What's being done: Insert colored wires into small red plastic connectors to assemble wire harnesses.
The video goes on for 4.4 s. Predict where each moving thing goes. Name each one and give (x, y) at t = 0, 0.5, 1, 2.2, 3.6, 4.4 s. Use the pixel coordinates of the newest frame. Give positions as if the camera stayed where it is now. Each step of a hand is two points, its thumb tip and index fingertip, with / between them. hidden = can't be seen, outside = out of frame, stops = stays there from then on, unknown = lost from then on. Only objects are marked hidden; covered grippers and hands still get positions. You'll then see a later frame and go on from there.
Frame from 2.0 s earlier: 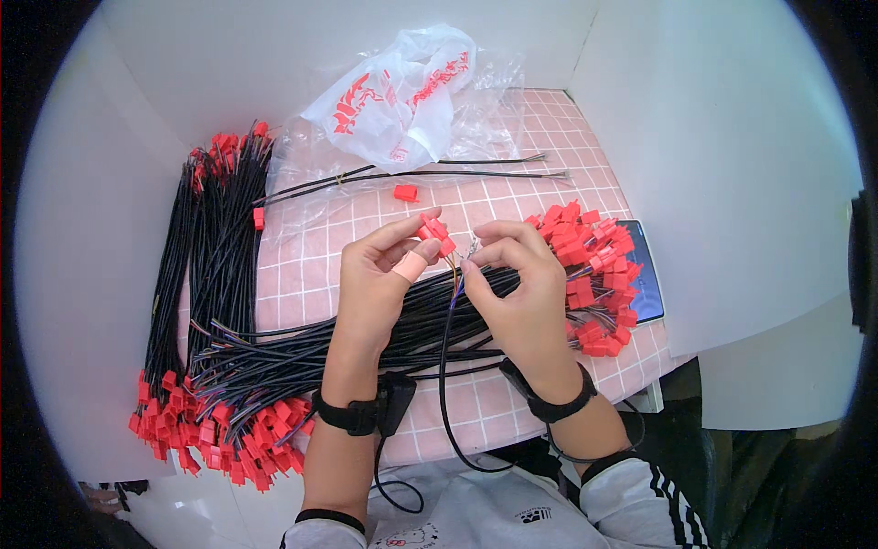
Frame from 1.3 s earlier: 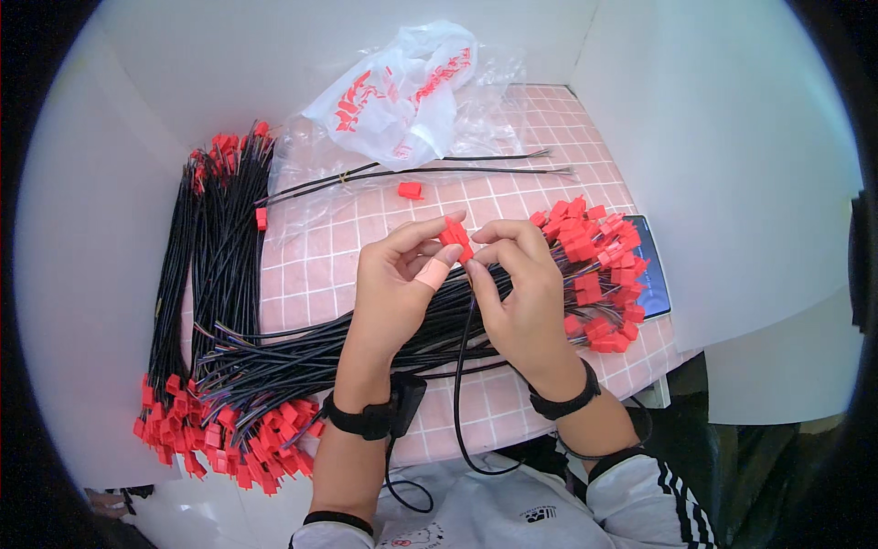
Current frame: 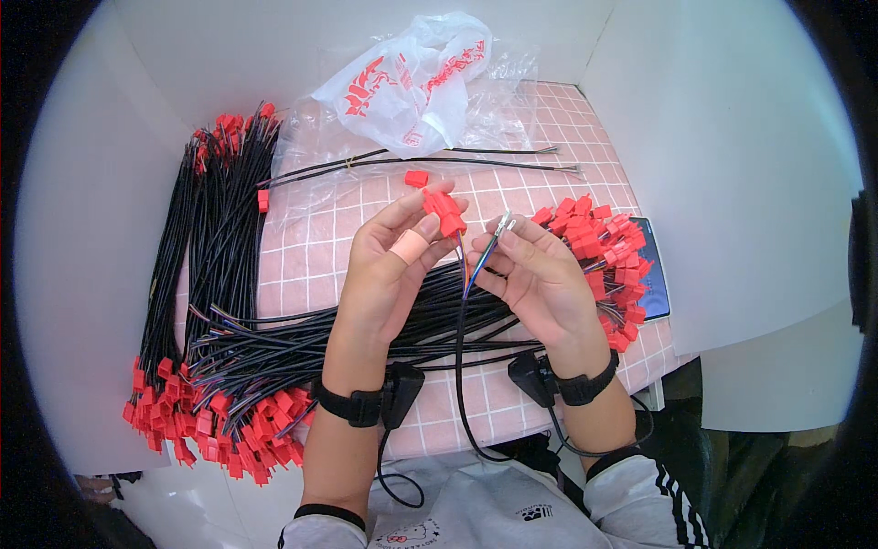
right hand: (510, 233)/(493, 224) (511, 239)/(494, 236) (493, 251)/(481, 256) (503, 233)/(491, 230) (503, 238)/(488, 240) (498, 245)/(483, 243)

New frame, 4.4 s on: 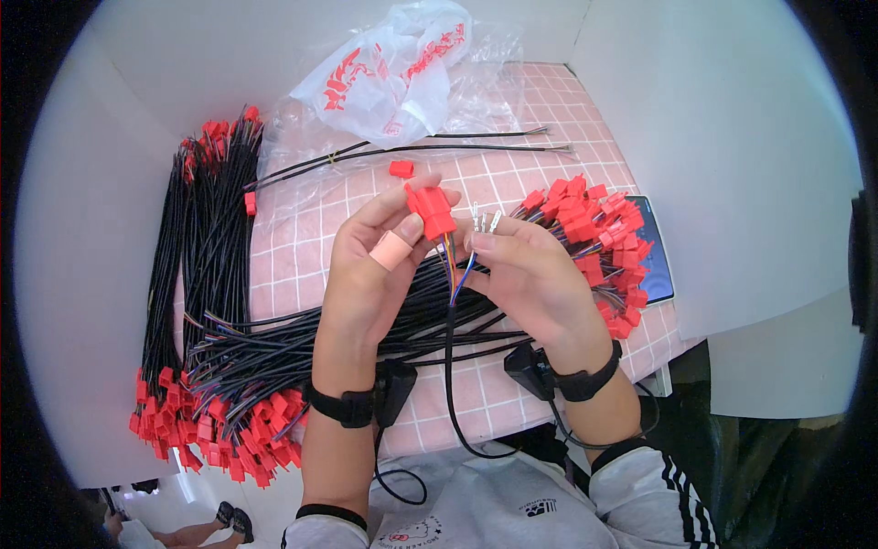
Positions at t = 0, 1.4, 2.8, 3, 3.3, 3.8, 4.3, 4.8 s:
red plastic connector: (431, 210) (436, 210) (447, 212) (428, 200) (413, 191) (410, 191) (423, 198) (435, 204)
black cable with colored wires: (449, 384) (447, 377) (451, 378) (459, 378) (462, 370) (455, 369) stops
left hand: (419, 220)/(434, 181) (428, 218)/(434, 177) (441, 225)/(446, 181) (424, 208)/(426, 170) (401, 202)/(407, 163) (394, 204)/(408, 164) (408, 205)/(421, 167) (421, 211)/(431, 172)
right hand: (481, 232)/(466, 230) (474, 249)/(461, 266) (468, 238)/(455, 248) (466, 236)/(453, 247) (480, 216)/(449, 224) (487, 222)/(471, 246) (467, 245)/(469, 273) (465, 237)/(465, 270)

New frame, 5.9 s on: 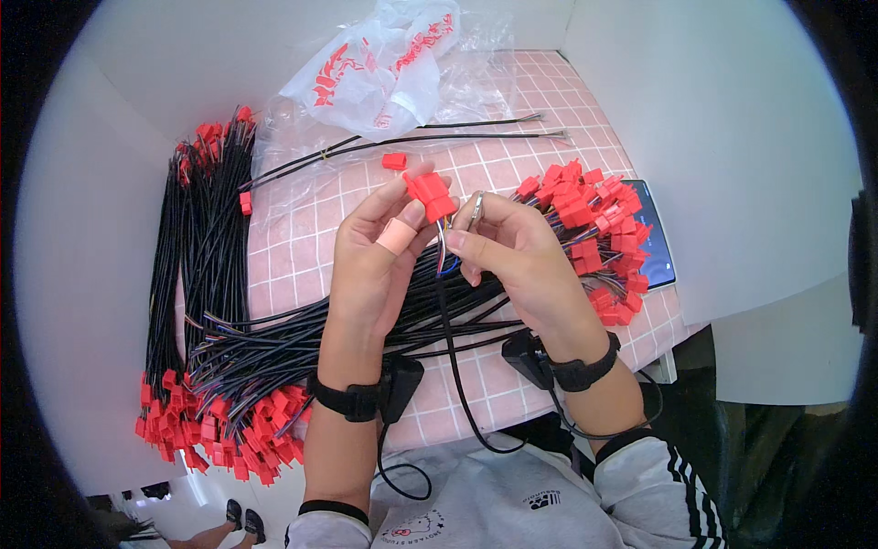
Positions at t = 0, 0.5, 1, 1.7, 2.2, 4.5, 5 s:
red plastic connector: (431, 195) (423, 195) (432, 201) (413, 188) (426, 197) (426, 198) (414, 200)
black cable with colored wires: (453, 362) (450, 366) (452, 367) (443, 364) (442, 366) (429, 370) (434, 372)
left hand: (418, 205)/(423, 168) (410, 206)/(420, 165) (416, 210)/(423, 171) (390, 202)/(414, 173) (405, 210)/(426, 172) (407, 210)/(420, 174) (397, 210)/(408, 169)

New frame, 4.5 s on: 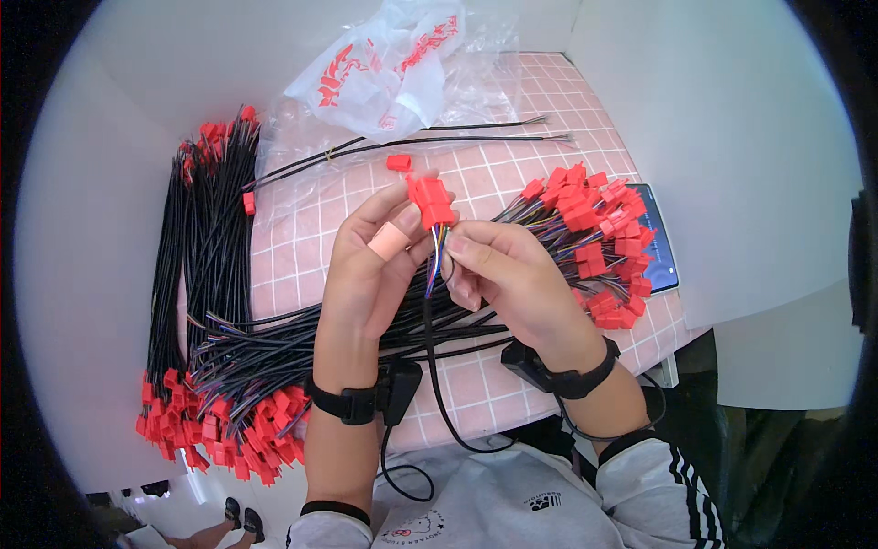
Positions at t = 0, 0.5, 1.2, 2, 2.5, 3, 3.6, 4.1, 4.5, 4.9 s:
red plastic connector: (432, 200) (421, 202) (428, 202) (426, 201) (435, 201) (420, 196) (430, 205) (675, 70) (744, 103) hidden
black cable with colored wires: (434, 373) (439, 376) (441, 375) (450, 377) (458, 374) (454, 373) (436, 378) (473, 293) (435, 189) hidden
left hand: (413, 212)/(427, 176) (403, 212)/(415, 171) (413, 211)/(424, 173) (409, 213)/(416, 176) (418, 213)/(425, 182) (405, 211)/(410, 178) (418, 214)/(426, 173) (492, 301)/(518, 234) (255, 308)/(277, 257) (296, 337)/(308, 309)
right hand: (454, 231)/(449, 269) (455, 233)/(448, 246) (459, 231)/(454, 241) (462, 231)/(456, 246) (468, 230)/(469, 249) (465, 235)/(463, 250) (452, 249)/(448, 252) (645, 99)/(640, 88) (725, 118)/(718, 115) (514, 87)/(519, 90)

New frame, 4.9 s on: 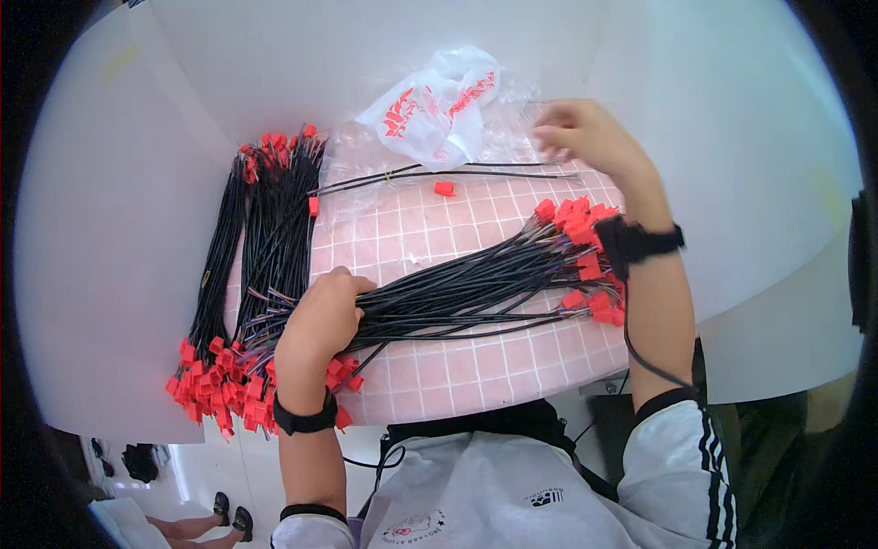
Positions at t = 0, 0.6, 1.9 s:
black cable with colored wires: (453, 172) (453, 172) (553, 274)
left hand: (358, 311)/(371, 290) (396, 210)/(405, 187) (447, 206)/(441, 193)
right hand: (539, 138)/(542, 140) (526, 168)/(517, 161) (537, 203)/(520, 196)

